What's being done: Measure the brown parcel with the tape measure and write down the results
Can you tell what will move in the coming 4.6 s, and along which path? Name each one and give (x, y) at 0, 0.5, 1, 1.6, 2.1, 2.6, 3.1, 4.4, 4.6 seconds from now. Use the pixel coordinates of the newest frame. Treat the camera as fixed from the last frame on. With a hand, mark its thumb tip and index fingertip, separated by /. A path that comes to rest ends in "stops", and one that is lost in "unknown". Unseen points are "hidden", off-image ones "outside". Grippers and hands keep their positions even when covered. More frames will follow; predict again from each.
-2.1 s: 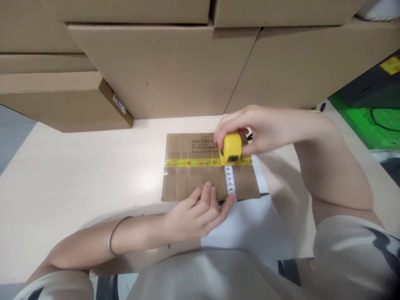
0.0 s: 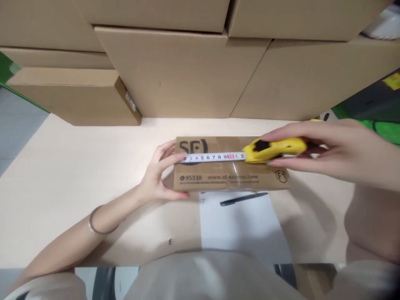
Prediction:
brown SF cardboard parcel: (230, 164) (230, 164) (231, 164) (214, 169) (212, 169) (214, 163) stops
yellow tape measure: (275, 149) (276, 149) (277, 149) (246, 122) (214, 156) stops
black pen: (244, 197) (244, 197) (244, 197) (244, 197) (244, 197) (244, 197) (292, 243) (243, 232) (242, 232)
left hand: (187, 198)/(184, 155) (186, 198)/(184, 156) (187, 198)/(181, 152) (163, 140)/(179, 137) (181, 136)/(183, 145) (201, 243)/(209, 236) (202, 236)/(206, 224) (195, 237)/(207, 230) (195, 236)/(204, 230)

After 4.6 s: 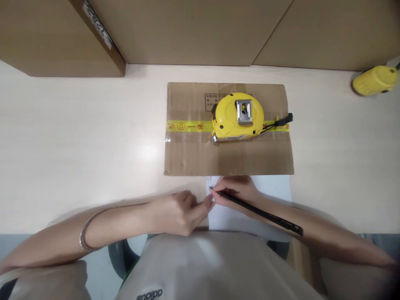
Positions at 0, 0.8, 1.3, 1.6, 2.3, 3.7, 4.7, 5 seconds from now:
black pen: (256, 212) (256, 212) (256, 211) (257, 212) (258, 213) (260, 218) (235, 176) (235, 176)
left hand: (200, 211)/(209, 204) (200, 210)/(209, 203) (201, 210)/(209, 203) (201, 211)/(209, 203) (200, 210)/(211, 205) (199, 210)/(211, 204) (176, 148)/(167, 98) (141, 108)/(180, 107)
right hand: (215, 192)/(220, 199) (215, 191)/(220, 198) (215, 191)/(220, 199) (214, 191)/(220, 197) (217, 191)/(223, 197) (217, 192)/(225, 199) (272, 186)/(272, 195) (246, 123)/(239, 92)

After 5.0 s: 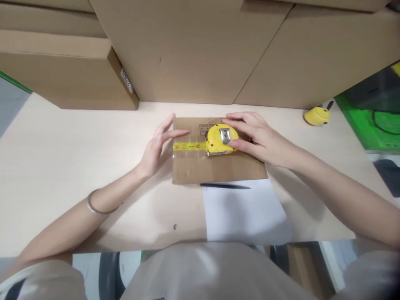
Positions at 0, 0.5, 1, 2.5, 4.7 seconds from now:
brown SF cardboard parcel: (218, 151) (218, 151) (218, 151) (218, 151) (224, 124)
yellow tape measure: (223, 139) (176, 137) (286, 131) (250, 159) (325, 87)
left hand: (157, 134)/(183, 133) (152, 126)/(176, 121) (176, 139)/(184, 134) (226, 203)/(234, 189) (181, 165)/(169, 112)
right hand: (229, 144)/(224, 124) (183, 147)/(165, 124) (283, 144)/(275, 124) (265, 158)/(245, 168) (308, 101)/(297, 76)

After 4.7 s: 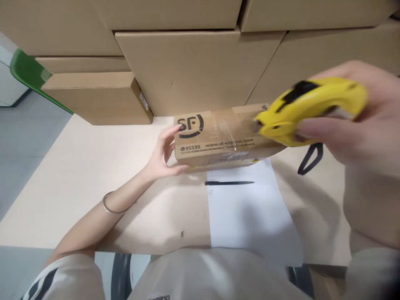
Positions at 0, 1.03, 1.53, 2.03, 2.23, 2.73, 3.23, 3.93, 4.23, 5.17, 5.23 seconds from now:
brown SF cardboard parcel: (228, 137) (233, 147) (231, 161) (223, 156) (222, 151) stops
yellow tape measure: (311, 110) (222, 129) (194, 135) (232, 139) (221, 145) stops
black pen: (229, 182) (229, 182) (229, 182) (229, 182) (229, 182) (229, 182) (231, 195) (249, 206) (246, 202) stops
left hand: (189, 174)/(179, 129) (189, 179)/(185, 139) (191, 182)/(174, 127) (183, 135)/(189, 133) (186, 132)/(190, 140) (216, 237)/(223, 237) (213, 230)/(230, 229) stops

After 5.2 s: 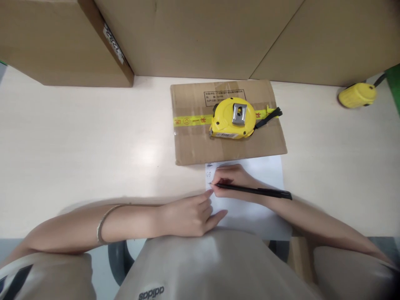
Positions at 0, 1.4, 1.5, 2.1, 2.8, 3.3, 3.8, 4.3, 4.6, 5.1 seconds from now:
brown SF cardboard parcel: (227, 122) (227, 122) (227, 122) (227, 122) (227, 122) (227, 122) (227, 122) (224, 127) (227, 124) (235, 142)
yellow tape measure: (233, 118) (233, 118) (233, 118) (233, 118) (233, 118) (233, 118) (233, 118) (235, 121) (368, 71) (310, 96)
black pen: (251, 190) (252, 187) (251, 187) (251, 186) (252, 186) (264, 205) (227, 201) stops
left hand: (210, 214)/(227, 211) (210, 212)/(227, 211) (210, 213)/(227, 211) (210, 212)/(227, 211) (210, 212)/(227, 211) (213, 229)/(217, 229) (174, 130)/(165, 109) (184, 125)/(183, 101) (176, 132)/(173, 101) (182, 129)/(192, 109)
right hand: (216, 188)/(220, 191) (217, 189)/(220, 191) (216, 189)/(221, 190) (217, 190)/(221, 191) (218, 189)/(222, 190) (239, 185)/(239, 189) (257, 193)/(248, 191) (227, 146)/(232, 104) (325, 101)/(356, 59) (285, 117)/(336, 38)

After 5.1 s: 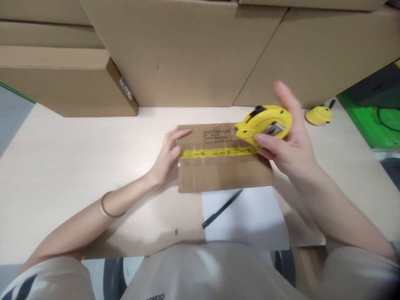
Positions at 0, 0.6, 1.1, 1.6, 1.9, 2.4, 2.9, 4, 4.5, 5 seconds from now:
brown SF cardboard parcel: (223, 157) (225, 159) (225, 159) (225, 159) (225, 159) (225, 159) (225, 159) (225, 159) (232, 153) (239, 146)
yellow tape measure: (264, 125) (229, 147) (294, 146) (213, 145) (198, 149) (260, 189) (246, 114) hidden (286, 140) (365, 132)
left hand: (179, 149)/(187, 133) (182, 153)/(190, 134) (182, 151)/(189, 134) (177, 146)/(188, 135) (170, 138)/(187, 131) (230, 214)/(230, 197) (228, 213)/(248, 191) (231, 224)/(255, 213) unknown
right hand: (252, 139)/(269, 93) (227, 159)/(216, 139) (284, 158)/(284, 138) (213, 152)/(198, 139) (203, 157)/(182, 150) (268, 193)/(254, 194) (245, 116)/(232, 111) unknown

